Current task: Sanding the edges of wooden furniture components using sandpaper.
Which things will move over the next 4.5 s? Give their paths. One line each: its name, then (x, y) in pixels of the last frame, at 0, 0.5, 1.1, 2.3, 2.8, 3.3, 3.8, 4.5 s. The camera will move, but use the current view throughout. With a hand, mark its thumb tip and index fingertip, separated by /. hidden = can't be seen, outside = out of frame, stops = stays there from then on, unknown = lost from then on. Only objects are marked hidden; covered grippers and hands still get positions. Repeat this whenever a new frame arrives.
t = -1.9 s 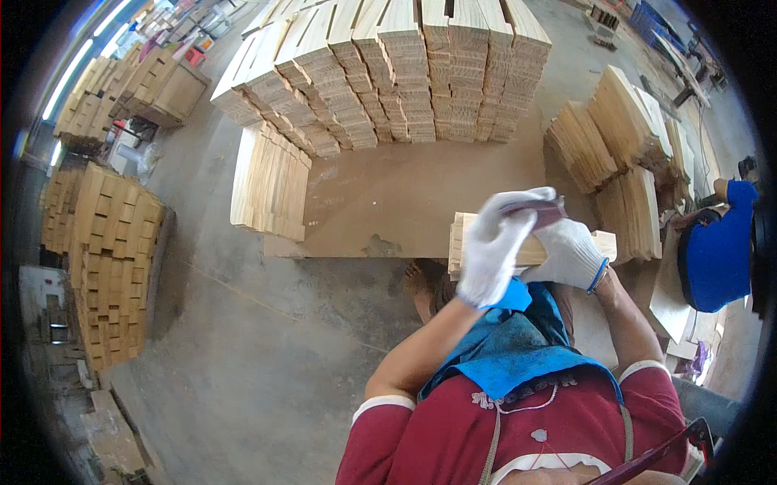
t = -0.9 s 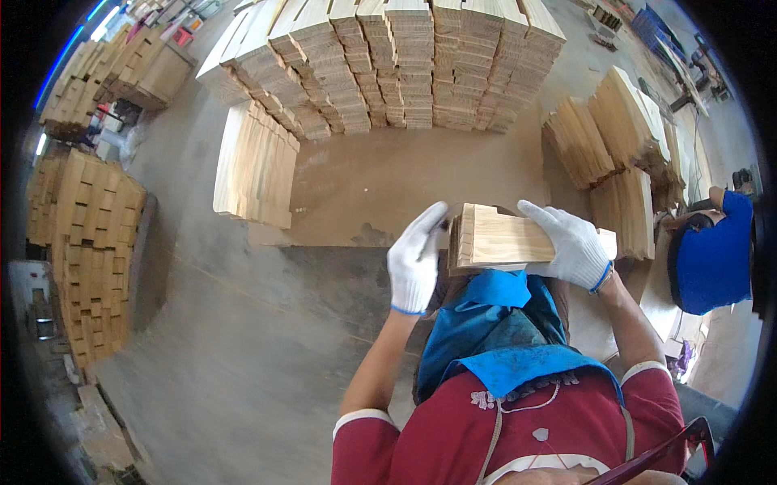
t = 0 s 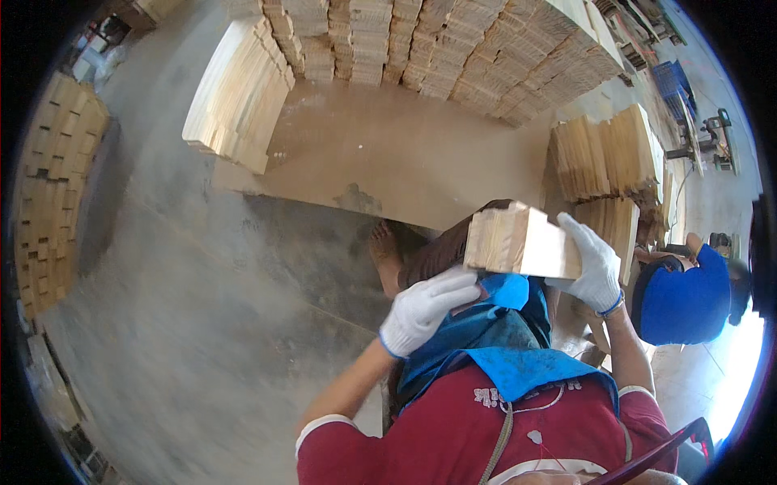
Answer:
maroon sandpaper: (470, 295) (459, 266) (493, 232) hidden (449, 229) (439, 251) (461, 155) (478, 185)
left hand: (457, 297)/(473, 283) (448, 280)/(460, 259) (470, 254)/(485, 221) (483, 264)/(501, 238) (447, 240)/(450, 215) (417, 270)/(430, 251) (463, 182)/(439, 153) (460, 232)/(449, 199)
right hand: (553, 279)/(564, 216) (550, 278)/(566, 222) (548, 291)/(560, 230) (542, 280)/(557, 227) (552, 282)/(573, 236) (549, 278)/(568, 230) (535, 281)/(550, 221) (557, 287)/(528, 224)

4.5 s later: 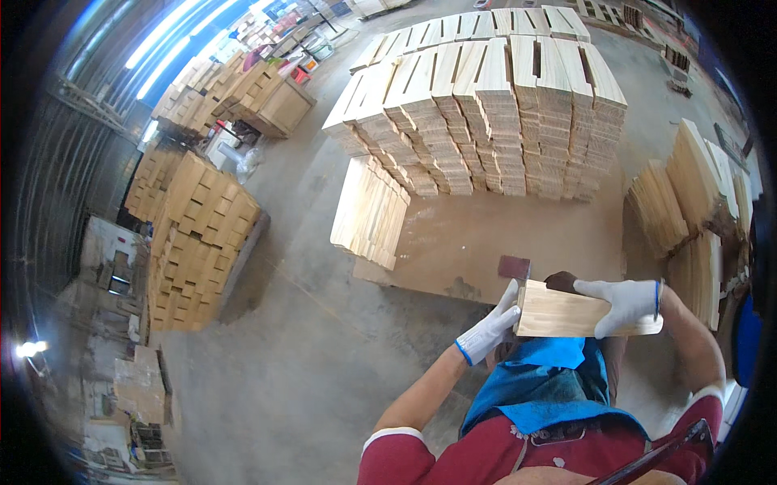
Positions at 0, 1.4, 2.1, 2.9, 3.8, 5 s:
bundle of curved wooden slats: (580, 310) (623, 276) (550, 244) (517, 217) (511, 290) (402, 226)
left hand: (514, 305)/(516, 282) (605, 270)/(585, 259) (517, 246)/(547, 226) (504, 203)/(491, 167) (500, 319)/(488, 279) (401, 278)/(388, 268)
right hand: (594, 339)/(576, 289) (654, 287)/(631, 284) (580, 314)/(583, 213) (528, 232)/(528, 212) (527, 292)/(523, 281) (419, 248)/(423, 250)

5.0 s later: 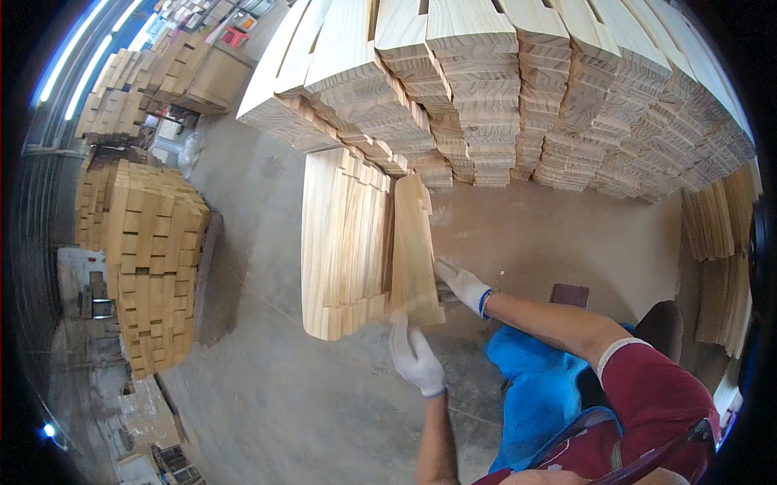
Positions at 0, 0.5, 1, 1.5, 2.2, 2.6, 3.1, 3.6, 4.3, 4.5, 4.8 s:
bundle of curved wooden slats: (414, 252) (407, 249) (404, 250) (397, 240) stops
bundle of curved wooden slats: (698, 221) (698, 221) (698, 221) (698, 221) (698, 221) (693, 204) (687, 198) (700, 225) (643, 295) (620, 288) (619, 270)
left hand: (419, 328)/(397, 312) (377, 318)/(388, 294) (366, 310)/(359, 294) (375, 325)/(377, 315) (642, 248)/(627, 228) (697, 218)/(685, 218) (701, 212)/(689, 212) (716, 237)/(701, 231) (673, 252)/(667, 284) (644, 230)/(644, 277) (651, 206)/(651, 259)
right hand: (435, 266)/(435, 259) (416, 267)/(418, 264) (412, 263)/(419, 270) (492, 261)/(486, 259) (721, 256)/(722, 249) (708, 204)/(706, 209) (709, 202)/(694, 214) (720, 239)/(705, 238) (672, 316)/(690, 272) (652, 305)/(664, 247) (645, 295)/(663, 224)

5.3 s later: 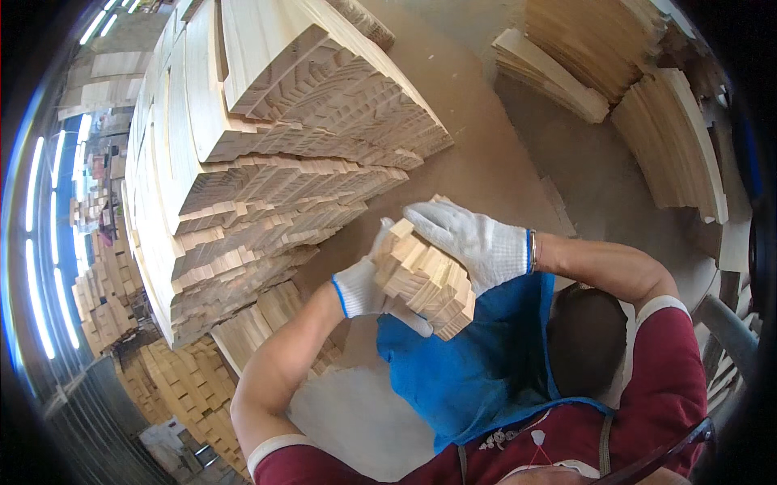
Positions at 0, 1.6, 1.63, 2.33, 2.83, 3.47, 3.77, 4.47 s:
maroon sandpaper: (418, 315) (418, 315) (418, 315) (418, 315) (418, 315) (418, 315) (418, 315) (402, 302)
bundle of curved wooden slats: (426, 272) (407, 411) (405, 409) (415, 432) (429, 422) (436, 449) hidden hidden
left hand: (426, 325)/(446, 272) (404, 460)/(377, 413) (403, 461)/(375, 415) outside/(378, 448) outside/(399, 436) outside/(423, 451) unknown
right hand: (449, 294)/(409, 219) (459, 464)/(448, 460) (466, 448)/(463, 430) (449, 459)/(437, 433) (439, 423)/(433, 377) (455, 460)/(439, 422) (464, 344)/(456, 320) (413, 315)/(408, 301)

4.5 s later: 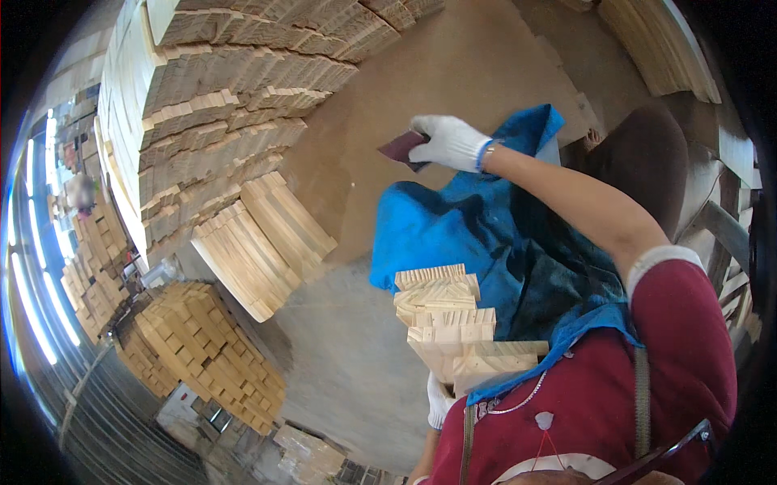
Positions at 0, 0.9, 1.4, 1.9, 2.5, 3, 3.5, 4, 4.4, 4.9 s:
maroon sandpaper: (404, 149) (455, 329) (504, 342) (398, 125) (382, 148) stops
bundle of curved wooden slats: hidden hidden hidden (484, 289) (548, 283) (540, 301) (545, 233) (545, 249) (565, 280) (580, 231)
right hand: (419, 155)/(412, 143) (491, 312)/(442, 314) (531, 334)/(496, 328) (418, 123)/(414, 86) (607, 308)/(556, 166) (627, 322)/(606, 195) (647, 280)/(645, 148) (682, 214)/(631, 143) (667, 212)/(640, 187) (672, 178)/(643, 176)

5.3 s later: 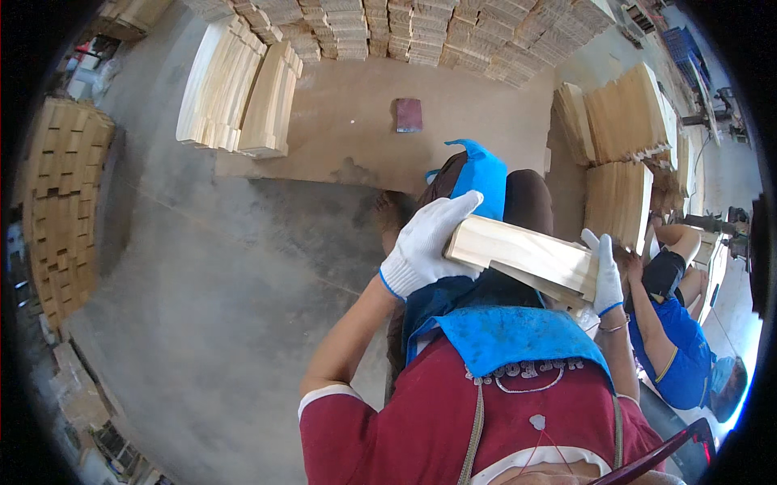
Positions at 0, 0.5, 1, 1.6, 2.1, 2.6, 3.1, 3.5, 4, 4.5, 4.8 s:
maroon sandpaper: (408, 115) (408, 115) (408, 115) (408, 115) (408, 115) (408, 115) (408, 115) (408, 115) (408, 115) (413, 124) (407, 171)
bundle of curved wooden slats: (524, 257) (502, 247) (505, 249) (512, 257) (506, 262) (498, 257) (496, 259) (493, 257) (504, 264) (502, 263) (500, 257)
left hand: (474, 271)/(475, 198) (456, 258)/(434, 180) (414, 205)/(409, 180) (454, 260)/(467, 212) (445, 260)/(453, 212) (449, 265)/(452, 215) (447, 267)/(447, 213) (437, 269)/(436, 212) (417, 125)/(387, 119) (417, 127)/(406, 125) (406, 182)/(403, 164)
right hand: (605, 240)/(585, 235) (532, 288)/(551, 227) (532, 287)/(551, 234) (536, 295)/(546, 240) (537, 295)/(542, 242) (537, 282)/(536, 227) (532, 282)/(533, 228) (527, 284)/(526, 231) (519, 290)/(523, 240) (525, 285)/(526, 236) (529, 284)/(527, 233)

